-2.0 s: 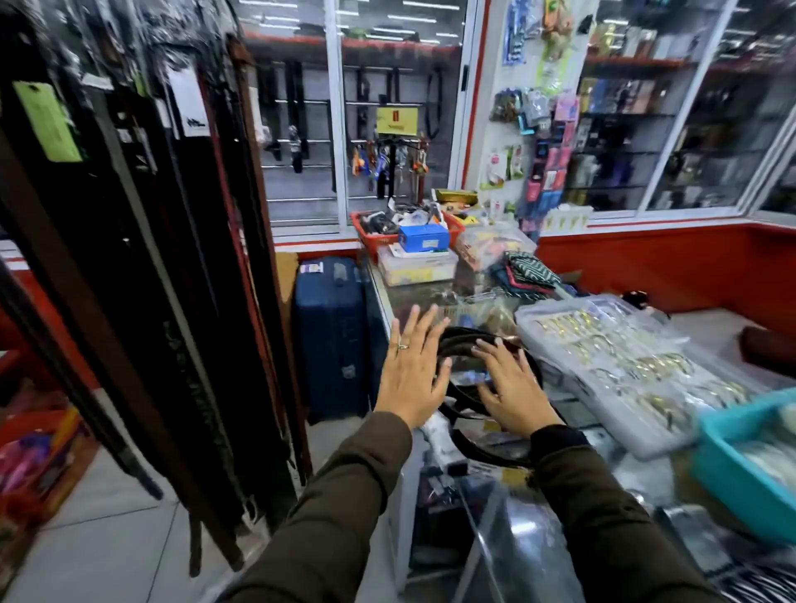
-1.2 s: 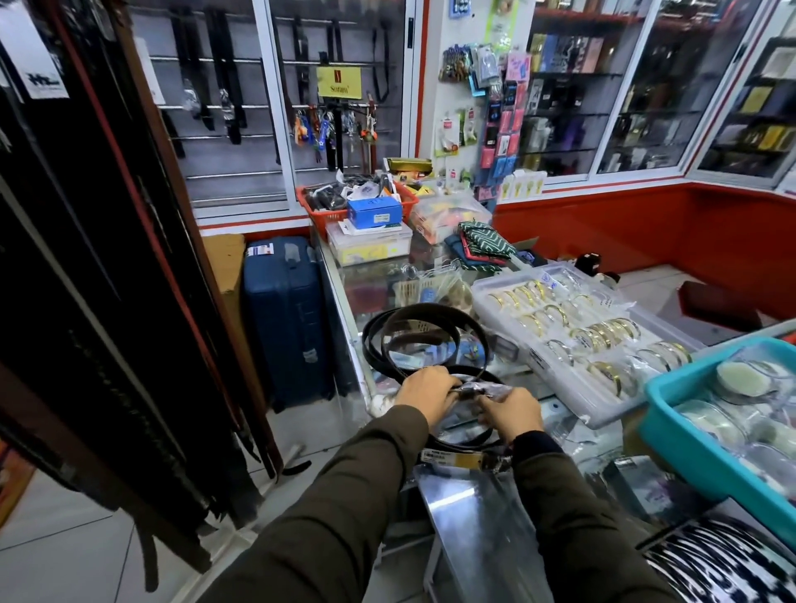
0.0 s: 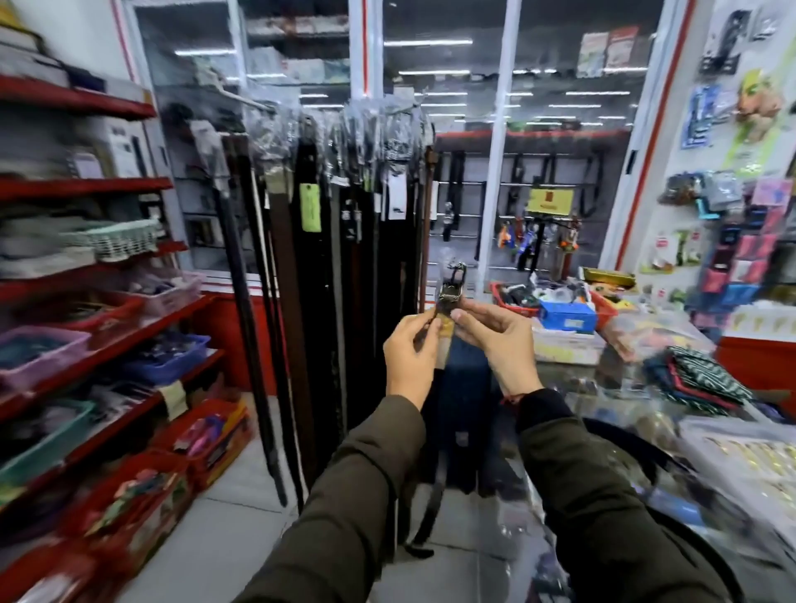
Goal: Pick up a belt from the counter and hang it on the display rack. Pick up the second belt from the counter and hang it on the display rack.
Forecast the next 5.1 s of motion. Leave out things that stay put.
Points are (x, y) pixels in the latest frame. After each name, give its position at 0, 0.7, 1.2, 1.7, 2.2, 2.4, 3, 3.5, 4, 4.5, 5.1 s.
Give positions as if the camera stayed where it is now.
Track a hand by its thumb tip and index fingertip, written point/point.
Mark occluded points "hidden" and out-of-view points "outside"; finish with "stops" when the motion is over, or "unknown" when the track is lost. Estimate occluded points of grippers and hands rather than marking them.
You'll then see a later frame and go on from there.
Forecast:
black belt with yellow tag: (442, 423) (288, 330) (251, 323) (276, 328) (276, 328) (276, 328) (276, 328) (276, 328) (276, 328) (276, 328) hidden
black belt with yellow tag: (690, 541) (690, 541) (690, 541) (690, 541) (690, 541) (690, 541) (657, 563) (650, 528) (491, 431) (382, 479) (278, 345)
left hand: (434, 324)/(434, 312) (253, 163)/(248, 156) (218, 144)/(221, 147) (257, 179)/(238, 152) (390, 331)/(387, 292) (456, 394)/(457, 355) outside/(653, 593) (692, 577)/(690, 560) (522, 436)/(522, 412) (398, 346)/(397, 332) (243, 160)/(248, 166)
right hand: (456, 318)/(458, 304) (279, 167)/(279, 160) (243, 152)/(245, 153) (294, 178)/(293, 167) (416, 325)/(430, 290) (486, 399)/(507, 366) outside (700, 593)/(704, 594) (537, 433)/(546, 427) (413, 345)/(416, 329) (269, 174)/(275, 158)

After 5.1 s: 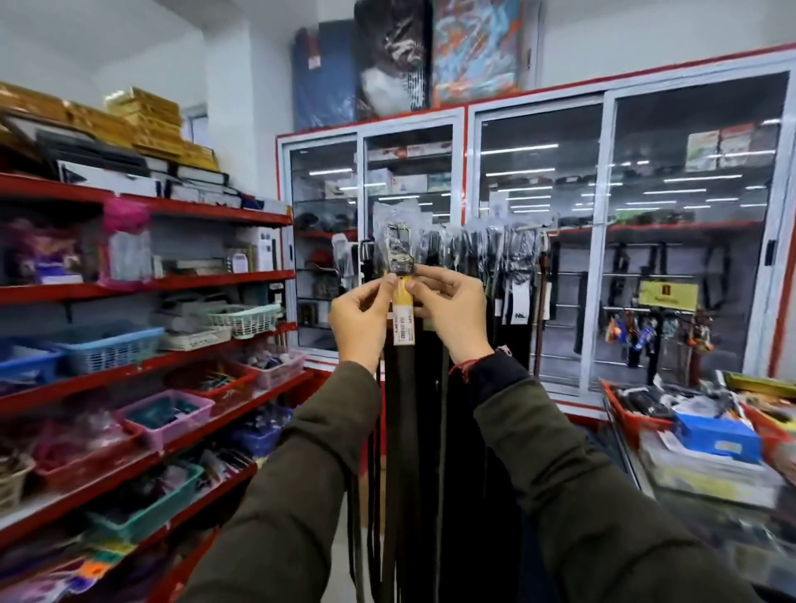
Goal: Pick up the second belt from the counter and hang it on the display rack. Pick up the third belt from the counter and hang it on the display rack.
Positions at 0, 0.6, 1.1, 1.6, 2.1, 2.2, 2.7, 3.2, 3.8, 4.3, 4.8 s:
black belt with yellow tag: (402, 448) (397, 431) (387, 424) stops
black belt with yellow tag: outside outside outside outside outside outside outside outside (642, 602) (550, 518) (562, 413)
left hand: (393, 278)/(393, 281) (387, 265)/(389, 272) (438, 362)/(423, 323) (591, 520)/(589, 483) outside outside outside outside (607, 516)/(593, 503) (554, 372)/(545, 362) (549, 249)/(538, 250)
right hand: (412, 289)/(416, 274) (402, 272)/(404, 264) (463, 355)/(467, 331) (636, 534)/(660, 512) outside outside outside outside (622, 534)/(643, 551) (570, 391)/(567, 377) (567, 268)/(559, 266)

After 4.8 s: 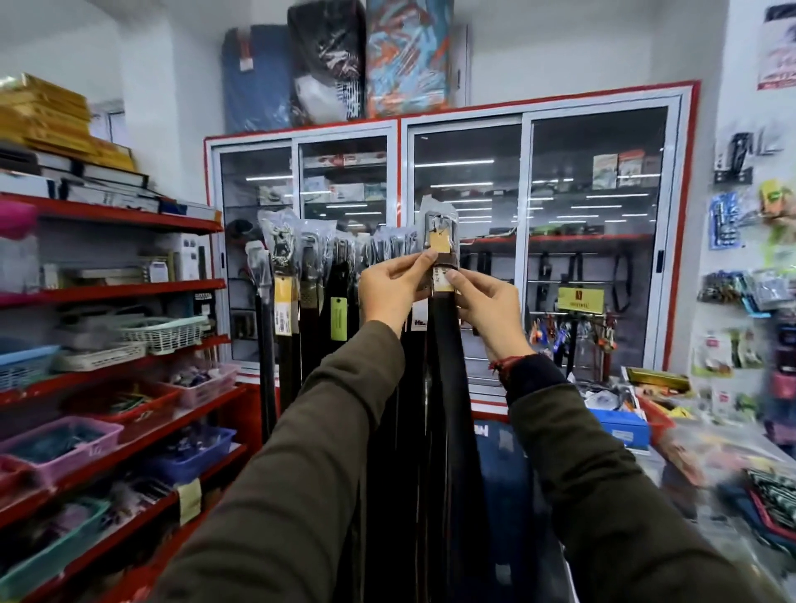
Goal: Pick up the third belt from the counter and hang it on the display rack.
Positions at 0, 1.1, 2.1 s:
black belt with yellow tag: (451, 416) (428, 397) (428, 397)
left hand: (432, 256)/(427, 258) (419, 289)/(416, 242) (285, 297)/(282, 252)
right hand: (450, 276)/(448, 273) (430, 288)/(438, 246) (306, 290)/(311, 249)

